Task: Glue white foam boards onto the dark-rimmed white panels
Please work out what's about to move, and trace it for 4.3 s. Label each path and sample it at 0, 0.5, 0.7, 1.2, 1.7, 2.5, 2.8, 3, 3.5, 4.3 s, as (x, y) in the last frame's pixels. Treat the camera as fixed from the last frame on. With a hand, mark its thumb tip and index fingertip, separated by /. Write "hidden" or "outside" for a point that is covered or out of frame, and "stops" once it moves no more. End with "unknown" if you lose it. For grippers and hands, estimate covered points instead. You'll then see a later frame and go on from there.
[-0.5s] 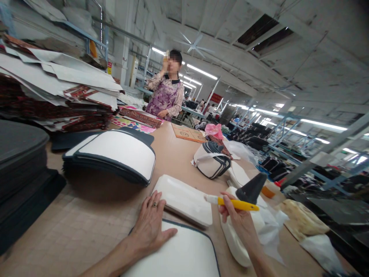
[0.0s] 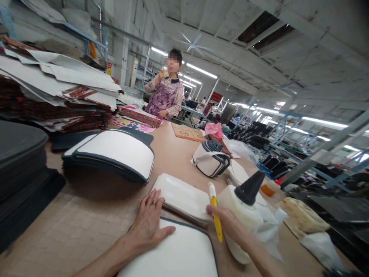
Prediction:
yellow-handled glue brush: (216, 212) (221, 200) (238, 198) (292, 234) (246, 238) (235, 249) (230, 251) (229, 253) (229, 250) (224, 249)
white foam board: (183, 197) (183, 195) (185, 189) (197, 213) (184, 253) (177, 260) (175, 261) (176, 261) (175, 258) (170, 251)
left hand: (170, 228)/(164, 201) (165, 216)/(161, 187) (159, 206)/(148, 183) (145, 199)/(139, 205) (132, 233)/(137, 202) (133, 244)/(136, 238) (133, 246)/(137, 238) (129, 251)/(136, 243) (129, 253)/(135, 244) (134, 244)/(135, 241)
right hand: (213, 215)/(209, 214) (215, 204)/(207, 193) (223, 198)/(223, 184) (258, 225)/(263, 203) (227, 232)/(234, 218) (216, 243)/(222, 232) (214, 245)/(221, 235) (213, 245)/(218, 238) (213, 246)/(219, 237) (212, 243)/(214, 235)

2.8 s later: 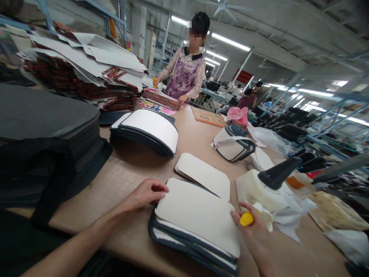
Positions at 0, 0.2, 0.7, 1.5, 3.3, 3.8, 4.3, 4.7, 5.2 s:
yellow-handled glue brush: (248, 218) (247, 218) (247, 217) (242, 215) hidden hidden (238, 226) (252, 236) (240, 213)
white foam board: (198, 215) (199, 215) (198, 213) (194, 208) hidden hidden (194, 211) (198, 213) (195, 212)

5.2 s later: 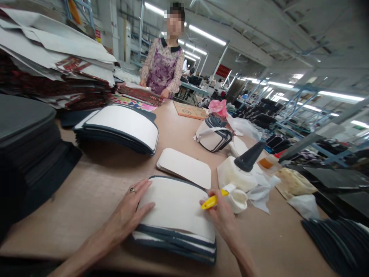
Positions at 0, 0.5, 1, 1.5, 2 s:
yellow-handled glue brush: (217, 199) (239, 212) (232, 200) (224, 204) (220, 206)
white foam board: (176, 206) (183, 213) (181, 208) (175, 208) (177, 211)
left hand: (150, 203)/(153, 185) (151, 209)/(151, 180) (145, 200)/(145, 188) (145, 196)/(144, 181) (143, 201)/(147, 183)
right hand: (202, 200)/(207, 197) (220, 208)/(226, 198) (216, 196)/(222, 188) (212, 201)/(215, 194) (210, 203)/(213, 195)

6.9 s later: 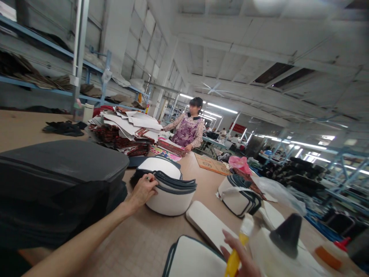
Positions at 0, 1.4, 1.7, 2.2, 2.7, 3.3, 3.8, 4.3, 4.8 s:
yellow-handled glue brush: (239, 248) (189, 208) (201, 195) (253, 218) (260, 268) (225, 242) (199, 196) (192, 192) (192, 154)
dark-rimmed white panel: (170, 202) (166, 210) (175, 200) (205, 249) outside outside stops
bunch of dark-rimmed white panels: (171, 189) (169, 193) (164, 197) (180, 196) (180, 196) (184, 207) (175, 194) (169, 193) (167, 163)
left hand: (154, 192)/(158, 189) (164, 189)/(160, 195) (160, 182)/(159, 182) (188, 208)/(183, 193) (185, 252)/(186, 237) (167, 262)/(178, 254) (159, 201)/(168, 177) (157, 194)/(162, 183) (163, 144)/(167, 134)
right hand: (224, 247)/(222, 240) (185, 214)/(179, 209) (195, 199)/(190, 199) (235, 223)/(238, 219) (244, 263)/(247, 264) (216, 252)/(211, 241) (196, 208)/(189, 194) (191, 203)/(185, 193) (186, 156)/(185, 152)

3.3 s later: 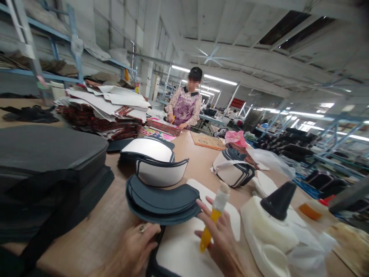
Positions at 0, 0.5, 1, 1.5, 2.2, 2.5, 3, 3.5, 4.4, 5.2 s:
yellow-handled glue brush: (213, 219) (186, 175) (180, 172) (177, 130) (184, 133) (243, 147) outside (317, 276) outside (254, 248)
bunch of dark-rimmed white panels: (162, 192) (156, 178) (150, 177) (146, 144) (147, 147) (149, 145) stops
left hand: (152, 244)/(162, 236) (143, 185)/(150, 160) (140, 178)/(145, 166) (140, 121)/(145, 109) (149, 162)/(155, 145) (179, 199)/(188, 194) (186, 256)/(196, 253) (187, 256)/(193, 256) (188, 259)/(193, 255) (203, 224)/(201, 222)
right hand: (203, 228)/(198, 219) (184, 188)/(175, 174) (180, 183)/(172, 174) (170, 134)/(170, 130) (178, 131)/(177, 130) (238, 139)/(228, 141) (333, 267)/outside (301, 259)/outside outside (244, 240)/(237, 228)

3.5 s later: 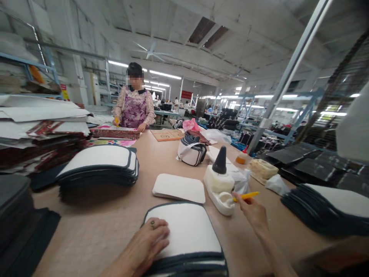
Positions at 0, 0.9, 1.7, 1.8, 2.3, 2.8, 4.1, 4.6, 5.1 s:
yellow-handled glue brush: (242, 198) (260, 209) (210, 203) (203, 203) (197, 205) (193, 213) (203, 173) (172, 168) (165, 170)
white foam board: (179, 188) (179, 188) (179, 188) (179, 188) (179, 188) (179, 188) (172, 191) (170, 191) hidden
left hand: (166, 241)/(172, 238) (168, 244)/(172, 237) (175, 208)/(174, 207) (174, 210)/(174, 208) (181, 238)/(172, 207) (178, 248)/(178, 224) (159, 185)/(159, 179) (158, 196)/(159, 196) unknown
right hand: (234, 193)/(238, 205) (248, 203)/(247, 205) (203, 201)/(198, 196) (196, 205)/(191, 202) (191, 208)/(187, 204) (189, 214)/(182, 204) (197, 170)/(194, 170) (167, 167)/(169, 173) (159, 171)/(160, 171)

